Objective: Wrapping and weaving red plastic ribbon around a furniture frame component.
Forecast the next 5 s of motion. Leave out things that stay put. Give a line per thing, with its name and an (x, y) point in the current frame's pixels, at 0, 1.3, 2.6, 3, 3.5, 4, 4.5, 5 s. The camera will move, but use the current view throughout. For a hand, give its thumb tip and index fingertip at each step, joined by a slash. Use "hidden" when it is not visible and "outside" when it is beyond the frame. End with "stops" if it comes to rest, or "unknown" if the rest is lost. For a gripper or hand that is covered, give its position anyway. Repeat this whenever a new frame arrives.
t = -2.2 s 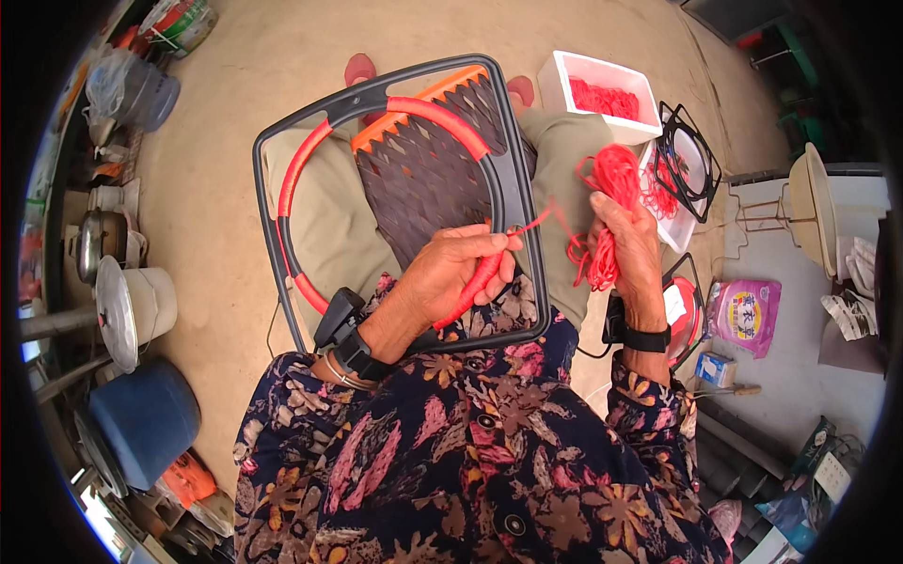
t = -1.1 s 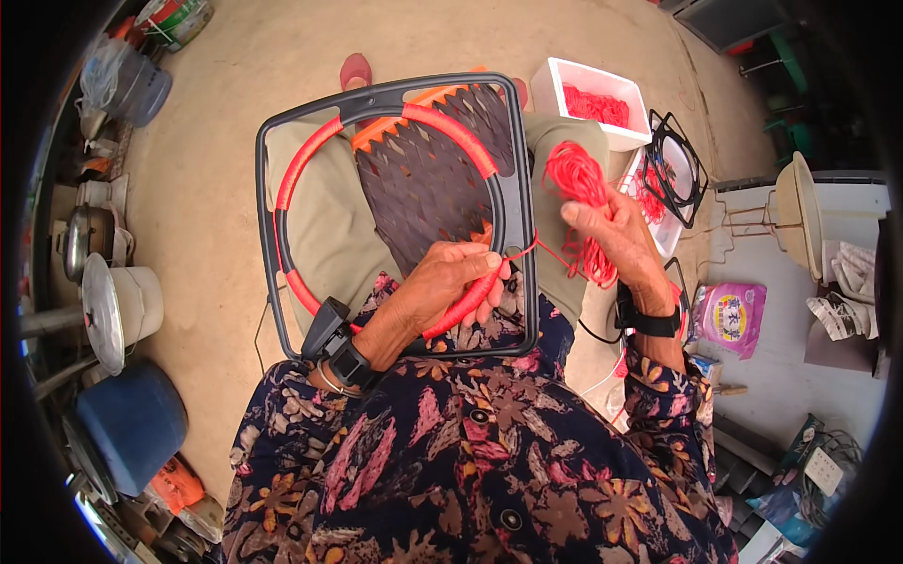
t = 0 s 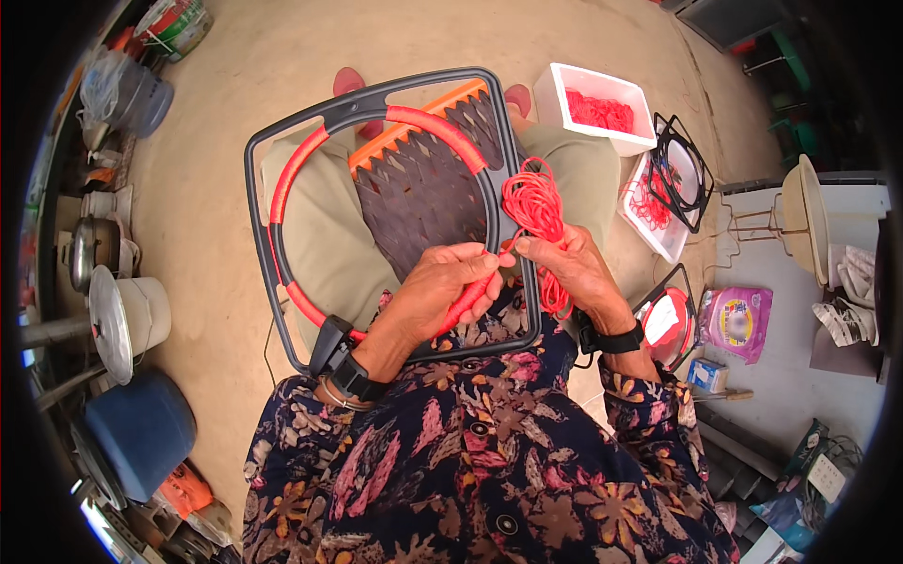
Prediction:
black plastic frame with red-wrapped ring: (387, 223) (334, 207) (338, 218) (343, 215) (367, 221) (347, 205) (324, 217) (342, 215)
bundle of red plastic ribbon: (539, 228) (437, 211) (747, 233) (747, 259) (403, 185) (424, 183) (430, 210) (762, 308)
left hand: (492, 253)/(508, 264) (439, 192)/(444, 203) (432, 203)/(438, 214) (436, 204)/(441, 217) (473, 233)/(478, 245) (434, 171)/(437, 188) (409, 175)/(410, 190) (448, 212)/(451, 222)
right hand: (525, 243)/(516, 233) (451, 242)/(457, 221) (762, 222)/(747, 189) (757, 249)/(747, 252) (439, 163)/(408, 158) (474, 203)/(469, 198) (464, 186)/(447, 170) (778, 305)/(769, 283)

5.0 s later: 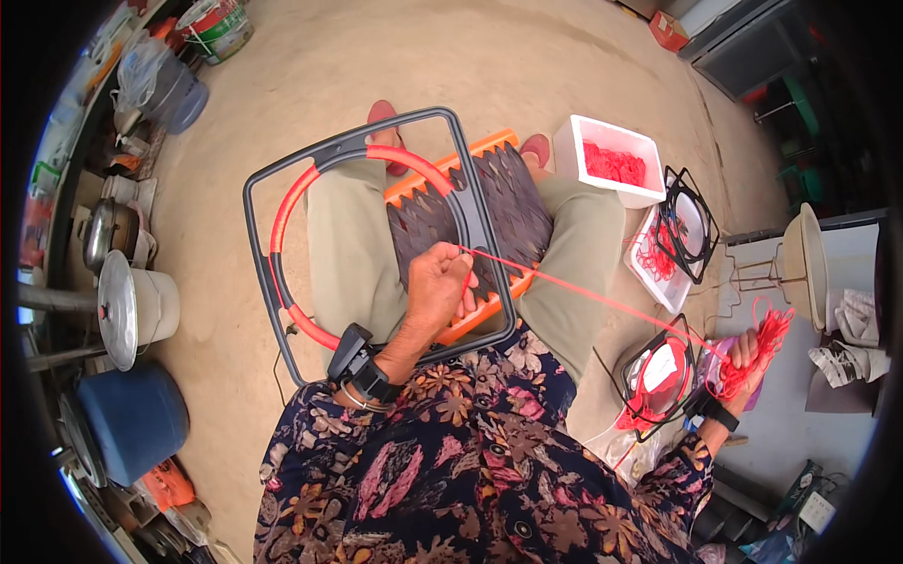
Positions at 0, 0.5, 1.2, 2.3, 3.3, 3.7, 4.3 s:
black plastic frame with red-wrapped ring: (374, 247) (390, 240) (436, 264) (430, 273) (389, 233) (367, 239) (383, 237)
bundle of red plastic ribbon: (752, 352) (679, 299) (727, 309) (510, 208) (469, 256) (460, 265) (463, 276)
left hand: (471, 255)/(473, 265) (479, 255)/(479, 263) (505, 278)/(513, 292) (507, 303)/(511, 316) (467, 232)/(464, 245) (440, 230)/(443, 239) (456, 243)/(462, 249)
right hand: (767, 349)/(760, 330) (700, 287)/(685, 285) (736, 312)/(720, 310) (541, 225)/(533, 204) (502, 272)/(494, 268) (474, 264)/(466, 260) (472, 279)/(476, 274)

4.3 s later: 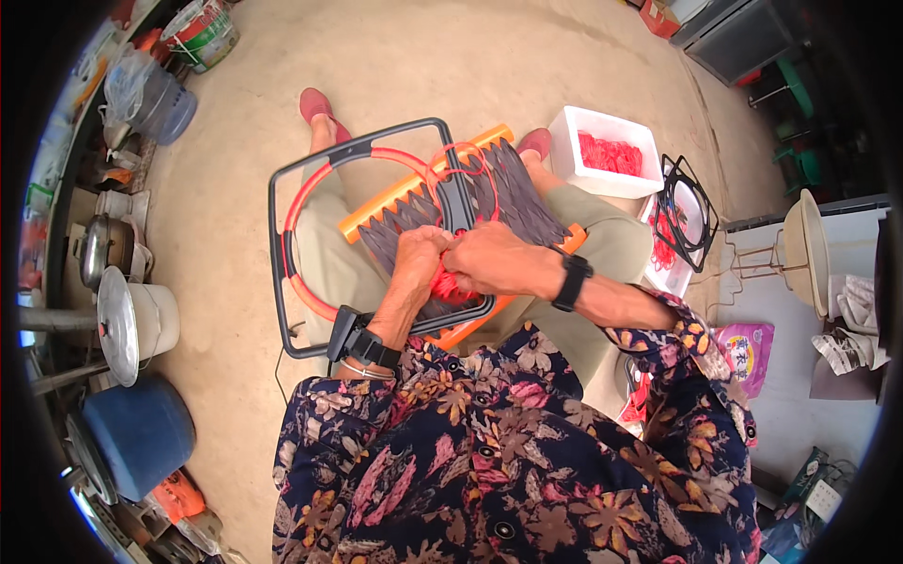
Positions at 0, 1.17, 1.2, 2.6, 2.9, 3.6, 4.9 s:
black plastic frame with red-wrapped ring: (372, 237) (392, 251) (392, 254) (358, 223) (363, 233) (391, 246) (416, 257)
bundle of red plastic ribbon: (454, 271) (647, 211) (631, 205) (439, 258) (448, 263) (446, 248) (620, 315)
left hand: (446, 238)/(453, 244) (460, 268)/(467, 271) (463, 272)/(470, 275) (436, 229)/(437, 232) (443, 228)/(442, 232) (483, 275)/(469, 267) (472, 287)/(473, 293)
right hand: (463, 273)/(467, 269) (661, 209)/(645, 186) (647, 209)/(635, 177) (459, 254)/(461, 255) (466, 247)/(465, 249) (451, 268)/(460, 247) (619, 304)/(613, 302)

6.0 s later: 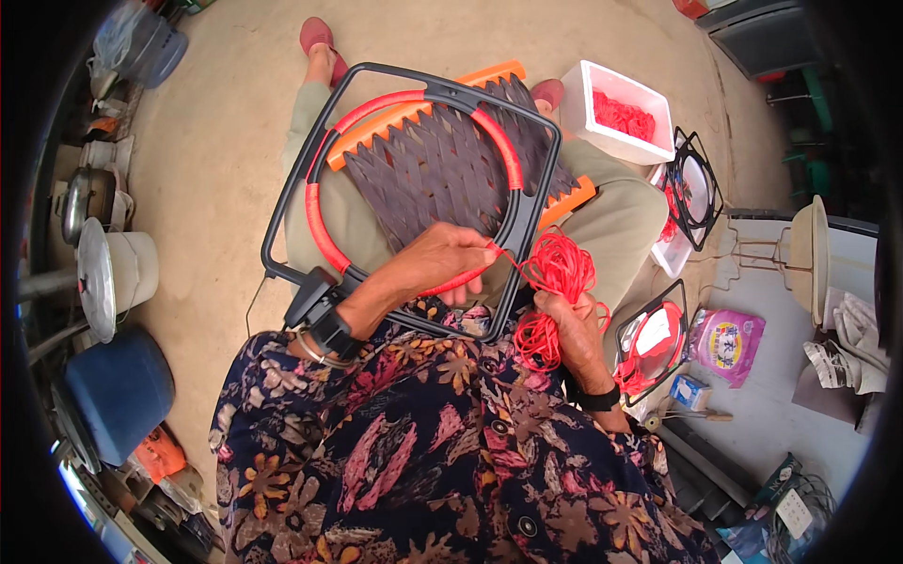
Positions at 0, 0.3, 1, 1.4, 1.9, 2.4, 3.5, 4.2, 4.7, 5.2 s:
black plastic frame with red-wrapped ring: (412, 197) (413, 197) (411, 200) (403, 201) (394, 196) (392, 202) (401, 190) (395, 174) (396, 162) (407, 180)
bundle of red plastic ribbon: (552, 296) (562, 295) (585, 277) (575, 284) (598, 286) (632, 278) (433, 205) (445, 177) (550, 215) (691, 239)
left hand: (492, 251)/(487, 268) (507, 246)/(502, 259) (487, 254)/(490, 264) (480, 243)/(484, 255) (476, 248)/(484, 258) (479, 248)/(484, 264) (496, 245)/(491, 264) (495, 207)/(498, 224) (476, 202)/(480, 223) (489, 227)/(490, 247)
right hand: (542, 299)/(537, 295) (553, 293)/(546, 287) (571, 280)/(567, 269) (562, 292)/(560, 287) (576, 300)/(579, 273) (603, 303)/(611, 267) (457, 188)/(428, 179) (480, 219)/(474, 204) (566, 237)/(555, 219) (707, 241)/(696, 231)

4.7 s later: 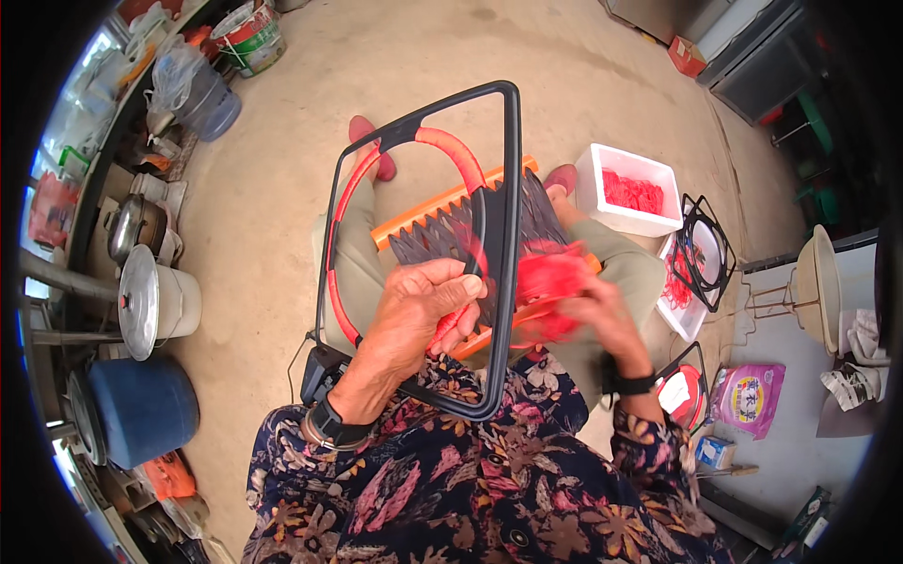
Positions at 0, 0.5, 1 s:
black plastic frame with red-wrapped ring: (418, 247) (426, 260) (433, 280)
bundle of red plastic ribbon: (550, 289) (687, 298) (689, 326)
left hand: (477, 278)/(482, 295) (488, 298)/(491, 314) (498, 307)/(506, 326)
right hand: (564, 307)/(555, 293) (703, 297)/(691, 289) (698, 327)/(687, 331)

